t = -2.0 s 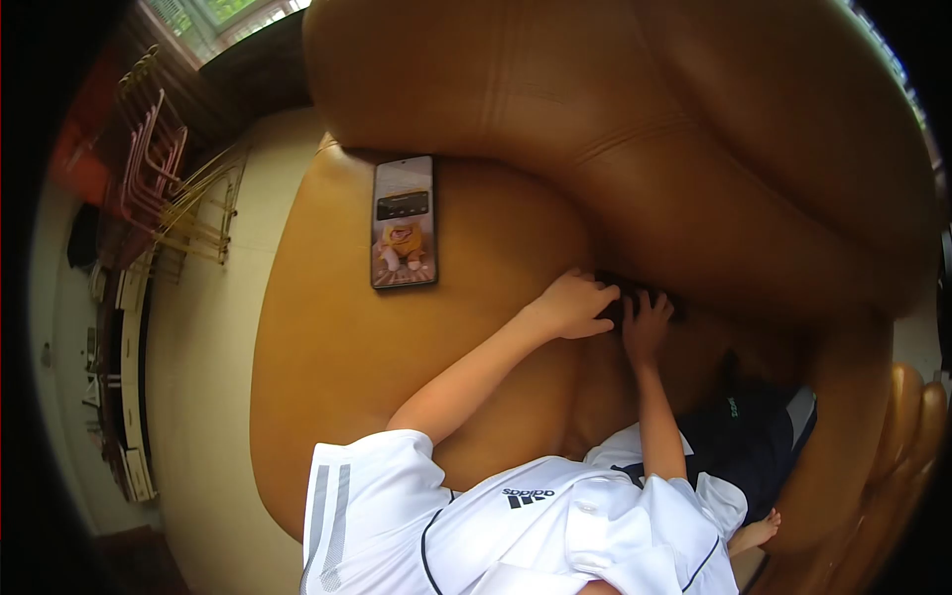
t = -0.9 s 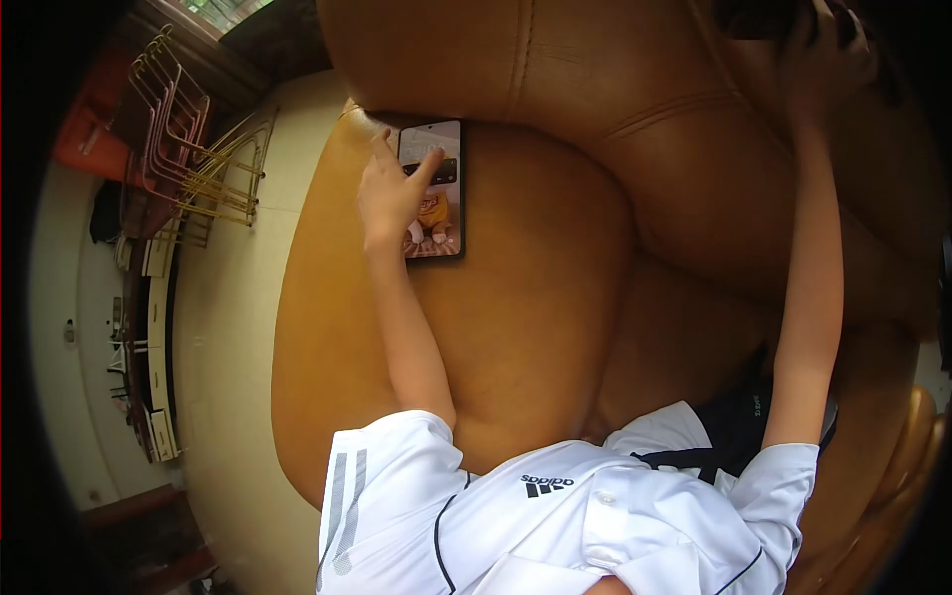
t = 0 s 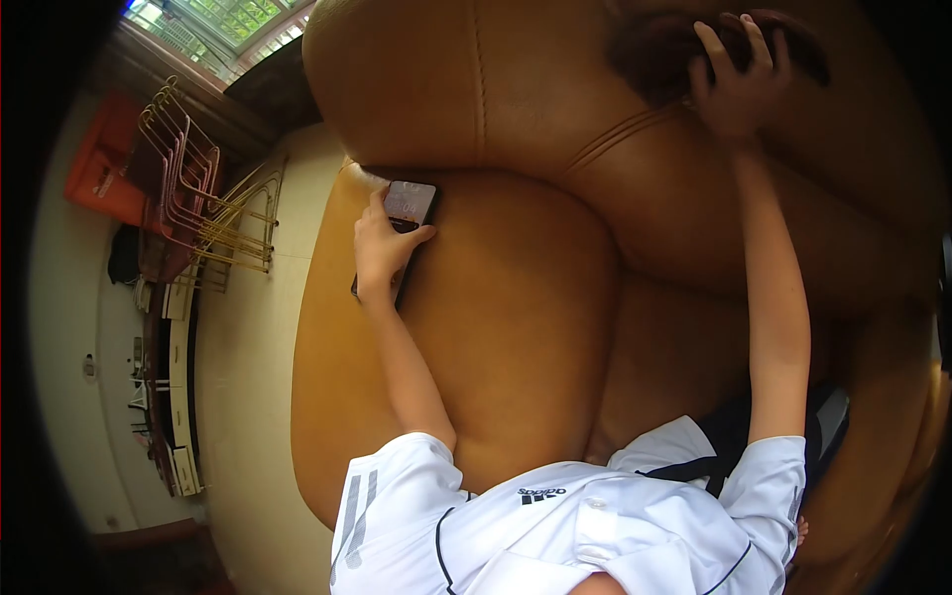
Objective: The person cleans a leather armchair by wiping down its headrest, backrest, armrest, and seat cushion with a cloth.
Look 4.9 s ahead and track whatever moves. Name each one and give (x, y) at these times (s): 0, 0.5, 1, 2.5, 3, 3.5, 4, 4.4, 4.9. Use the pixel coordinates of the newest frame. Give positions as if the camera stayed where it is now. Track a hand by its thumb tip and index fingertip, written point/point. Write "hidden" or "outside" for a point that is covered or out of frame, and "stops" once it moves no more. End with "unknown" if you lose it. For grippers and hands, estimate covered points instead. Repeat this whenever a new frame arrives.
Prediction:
dark brown cloth: (711, 54) (702, 67) (699, 99) (695, 107) (697, 107) (694, 111) (693, 105) (696, 107) (640, 88)
left hand: (430, 229)/(386, 191) (423, 227)/(400, 185) (416, 239)/(379, 196) (416, 213)/(360, 189) (417, 251)/(356, 203) (415, 241)/(358, 197) (420, 240)/(356, 199) (432, 218)/(373, 175) (598, 273)/(600, 244)
right hand: (695, 51)/(696, 24) (672, 80)/(681, 45) (673, 121)/(675, 86) (681, 123)/(674, 89) (682, 125)/(677, 90) (682, 124)/(677, 90) (683, 123)/(677, 89) (677, 126)/(676, 89) (594, 117)/(618, 95)

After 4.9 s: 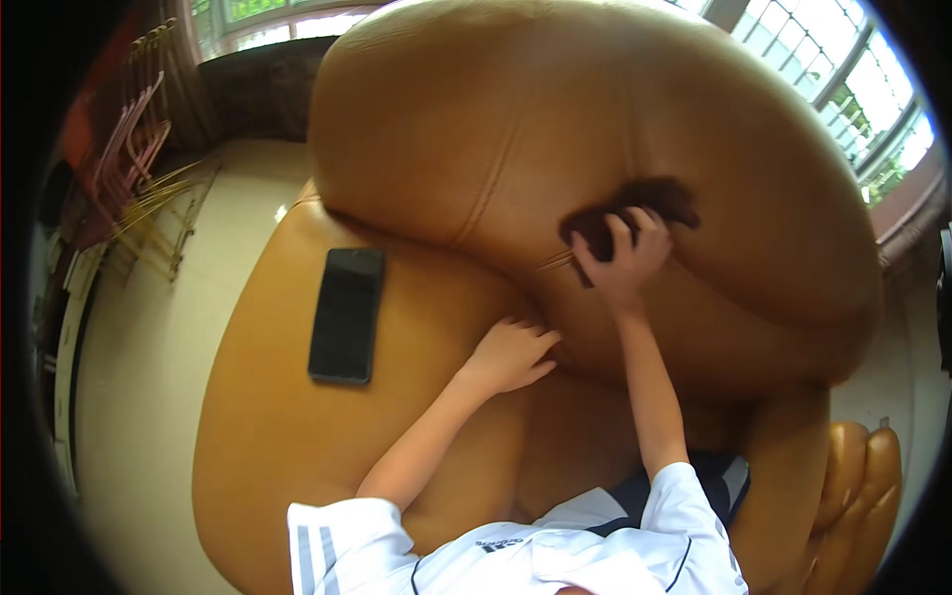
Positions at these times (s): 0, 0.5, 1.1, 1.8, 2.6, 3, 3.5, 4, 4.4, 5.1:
dark brown cloth: (628, 217) (754, 96) (850, 367) (822, 463) (892, 258) (868, 223) (868, 148) (839, 112) (841, 149) (868, 222)
left hand: (549, 364)/(553, 339) (536, 348)/(538, 324) (527, 347)/(517, 325) (665, 414)/(656, 391) (902, 253)/(897, 241) (888, 248)/(883, 233) (885, 180)/(878, 155) (856, 128)/(840, 104) (861, 171)/(845, 154) (879, 241)/(873, 224)
right hand: (581, 231)/(610, 219) (738, 62)/(750, 65) (855, 353)/(861, 348) (825, 451)/(828, 456) (883, 260)/(882, 266) (864, 228)/(866, 232) (859, 156)/(857, 152) (826, 118)/(824, 112) (839, 154)/(833, 156) (859, 225)/(859, 229)

